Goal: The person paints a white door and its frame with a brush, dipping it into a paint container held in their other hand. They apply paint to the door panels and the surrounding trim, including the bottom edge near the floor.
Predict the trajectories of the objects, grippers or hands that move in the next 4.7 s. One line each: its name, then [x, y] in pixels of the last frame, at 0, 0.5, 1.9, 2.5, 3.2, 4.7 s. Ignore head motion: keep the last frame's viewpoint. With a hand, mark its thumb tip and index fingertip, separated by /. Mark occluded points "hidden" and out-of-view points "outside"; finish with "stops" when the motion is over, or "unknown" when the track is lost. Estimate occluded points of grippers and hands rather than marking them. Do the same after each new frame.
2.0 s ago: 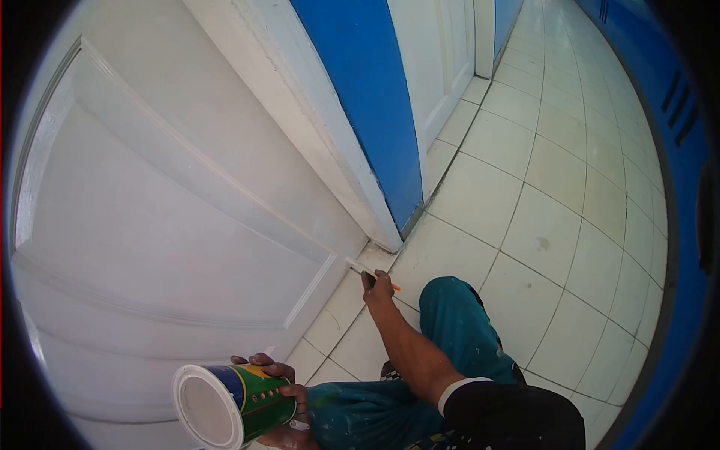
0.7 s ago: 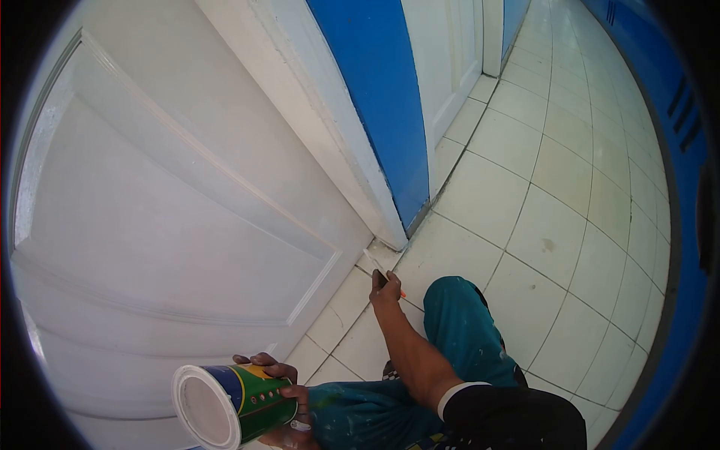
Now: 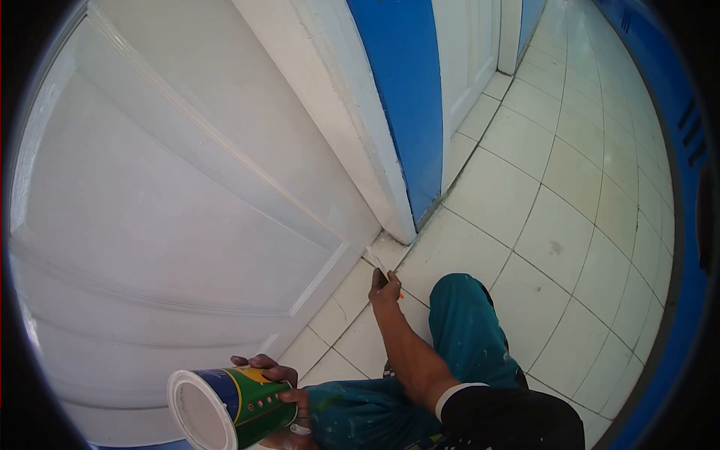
green paint can with white rim: [232, 407] [225, 427] [228, 405] [233, 399] [234, 388] [227, 392]
paintbrush with orange-tipped handle: [381, 270] [326, 335] [332, 219] [348, 227] [374, 250] [381, 239]
left hand: [230, 387]/[232, 360] [224, 405]/[221, 383] [211, 408]/[223, 368] [210, 412]/[228, 373] [207, 403]/[227, 364] [213, 398]/[231, 357]
right hand: [390, 272]/[384, 270] [331, 331]/[327, 331] [338, 221]/[341, 215] [346, 223]/[350, 219] [374, 242]/[381, 239] [388, 237]/[387, 234]

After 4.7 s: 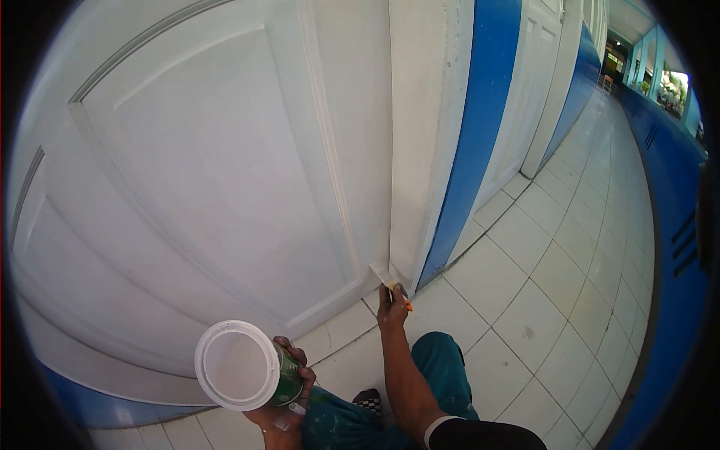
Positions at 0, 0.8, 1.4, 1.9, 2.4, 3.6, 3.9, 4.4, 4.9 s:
green paint can with white rim: [248, 367] [252, 362] [251, 362] [258, 352] [273, 343] [302, 335] [303, 338] [303, 335] [298, 331]
paintbrush with orange-tipped handle: [391, 286] [412, 168] [396, 289] [403, 162] outside [252, 326] [261, 321] [303, 272] [409, 164]
left hand: [231, 369]/[262, 337] [225, 375]/[265, 338] [227, 376]/[267, 340] [227, 366]/[264, 332] [239, 356]/[276, 328] [254, 350]/[295, 313] stops
right hand: [399, 286]/[398, 283] [432, 177]/[423, 169] [400, 284]/[397, 284] [406, 140]/[394, 146] outside [248, 368]/[251, 331] [269, 351]/[265, 323] [288, 266]/[299, 253] [429, 146]/[417, 142]

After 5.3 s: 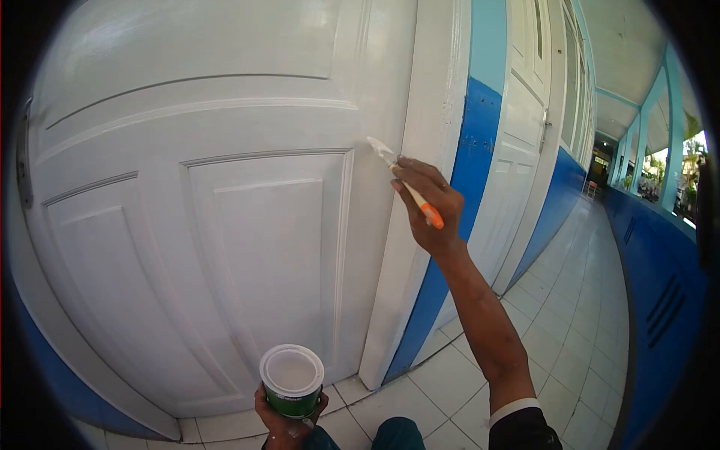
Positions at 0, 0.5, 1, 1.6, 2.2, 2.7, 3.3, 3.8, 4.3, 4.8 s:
paintbrush with orange-tipped handle: [404, 178] [378, 278] [387, 266] [415, 113] [420, 91] [389, 202] [368, 319] [388, 183] [397, 148] [388, 232]
right hand: [398, 188]/[397, 173] [378, 282]/[370, 275] [391, 280]/[378, 268] [409, 117]/[404, 105] [409, 101]/[405, 86] [379, 210]/[373, 202] [378, 323]/[361, 319] [385, 192]/[378, 180] [389, 154]/[385, 144] [379, 239]/[373, 232]

